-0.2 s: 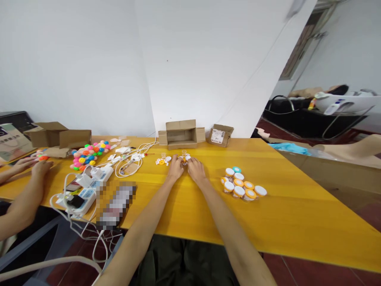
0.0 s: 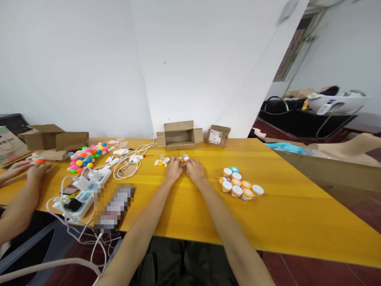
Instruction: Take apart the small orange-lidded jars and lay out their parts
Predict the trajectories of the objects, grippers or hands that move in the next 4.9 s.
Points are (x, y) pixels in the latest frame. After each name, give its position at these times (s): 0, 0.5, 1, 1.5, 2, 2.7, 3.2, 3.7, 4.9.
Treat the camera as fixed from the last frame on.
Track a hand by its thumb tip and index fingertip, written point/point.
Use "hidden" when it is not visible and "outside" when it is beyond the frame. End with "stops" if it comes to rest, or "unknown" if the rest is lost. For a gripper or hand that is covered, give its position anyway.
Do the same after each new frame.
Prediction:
left hand: (178, 167)/(183, 164) (179, 166)/(183, 164) (179, 166)/(182, 164) (180, 165)/(182, 161) (180, 166)/(182, 160) (184, 163)/(182, 160) (186, 164)/(182, 156) unknown
right hand: (189, 166)/(183, 164) (187, 165)/(182, 164) (190, 165)/(184, 163) (184, 162)/(180, 159) (186, 159)/(182, 160) (189, 162)/(185, 160) (189, 157)/(186, 153) (187, 157)/(181, 154) (193, 180)/(190, 170)

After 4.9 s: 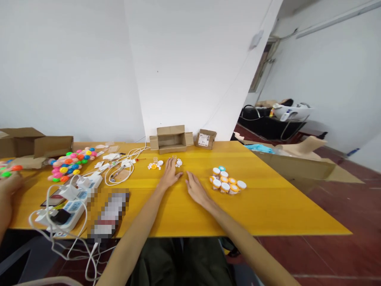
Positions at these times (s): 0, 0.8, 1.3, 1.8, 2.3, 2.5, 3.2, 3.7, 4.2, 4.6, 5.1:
small jar with orange lid: (217, 184) (198, 182) (187, 180) (187, 179) (187, 181) (187, 182) (187, 182) (186, 183) (186, 183) (185, 182) (181, 181)
left hand: (181, 173)/(177, 159) (185, 184)/(189, 173) (191, 187)/(187, 178) (184, 178)/(183, 177) (182, 174)/(181, 180) (185, 177)/(183, 179) (172, 176)/(174, 178) (165, 171)/(170, 168) unknown
right hand: (186, 182)/(182, 172) (209, 186)/(205, 185) (183, 182)/(183, 179) (181, 181)/(185, 179) (180, 184)/(183, 179) (180, 185)/(183, 181) (181, 185)/(181, 181) (180, 186)/(181, 181) (181, 186)/(181, 181) (179, 184)/(180, 180) (175, 184)/(176, 181)

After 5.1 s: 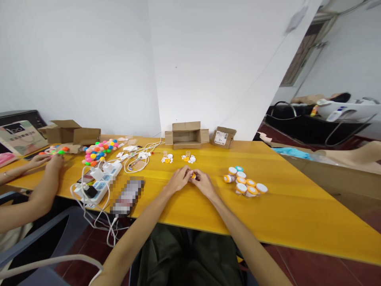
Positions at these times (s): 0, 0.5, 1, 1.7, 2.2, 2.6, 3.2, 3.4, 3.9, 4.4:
small jar with orange lid: (193, 176) (193, 175) (192, 175) (193, 176) (192, 176) (191, 175) (187, 174) stops
left hand: (192, 171)/(192, 175) (192, 173)/(191, 174) (192, 174)/(191, 174) (192, 172)/(190, 176) (192, 172)/(188, 175) (192, 174)/(190, 175) (191, 181)/(190, 174) (191, 181)/(189, 170) stops

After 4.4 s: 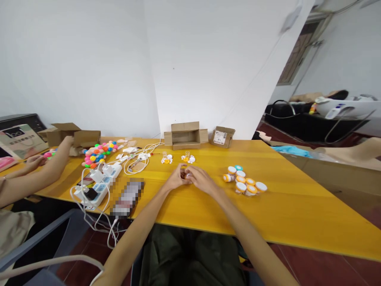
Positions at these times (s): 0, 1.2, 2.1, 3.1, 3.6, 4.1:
left hand: (193, 184)/(188, 168) (193, 183)/(188, 167) (191, 183)/(190, 170) (193, 183)/(193, 171) (195, 184)/(192, 177) (194, 183)/(192, 180)
right hand: (188, 177)/(183, 175) (187, 176)/(183, 174) (197, 174)/(195, 171) (189, 177)/(184, 177) (190, 177)/(189, 180) (190, 178)/(187, 180)

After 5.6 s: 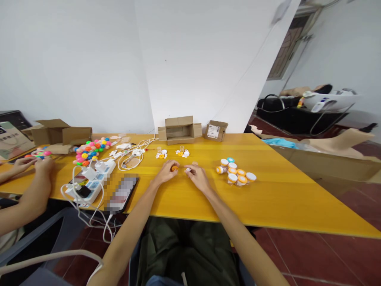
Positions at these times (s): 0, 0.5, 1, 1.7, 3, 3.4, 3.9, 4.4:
left hand: (176, 172)/(180, 168) (186, 170)/(185, 171) (186, 170)/(185, 168) (186, 171)/(185, 169) (183, 164)/(183, 168) (184, 165)/(184, 167) (186, 168)/(186, 167) (186, 169)/(185, 168)
right hand: (184, 172)/(181, 169) (182, 172)/(182, 170) (184, 168)/(184, 172) (184, 167)/(186, 176) (186, 168)/(184, 170) (183, 171)/(181, 171) (184, 168)/(184, 175) (184, 166)/(185, 176)

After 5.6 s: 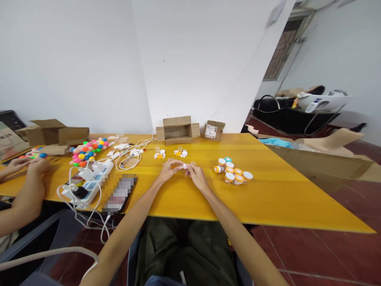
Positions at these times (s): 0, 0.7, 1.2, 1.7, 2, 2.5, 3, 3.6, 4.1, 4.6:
left hand: (183, 167)/(184, 165) (184, 170)/(185, 169) (182, 171)/(185, 170) (181, 171)/(184, 169) (181, 171)/(184, 168) (176, 173)/(179, 167) (183, 177)/(185, 167) stops
right hand: (185, 163)/(185, 174) (185, 164)/(184, 174) (188, 164)/(187, 172) (188, 169)/(184, 172) (187, 170)/(184, 172) (187, 171)/(183, 170) (183, 172)/(177, 173) (182, 173)/(177, 175) stops

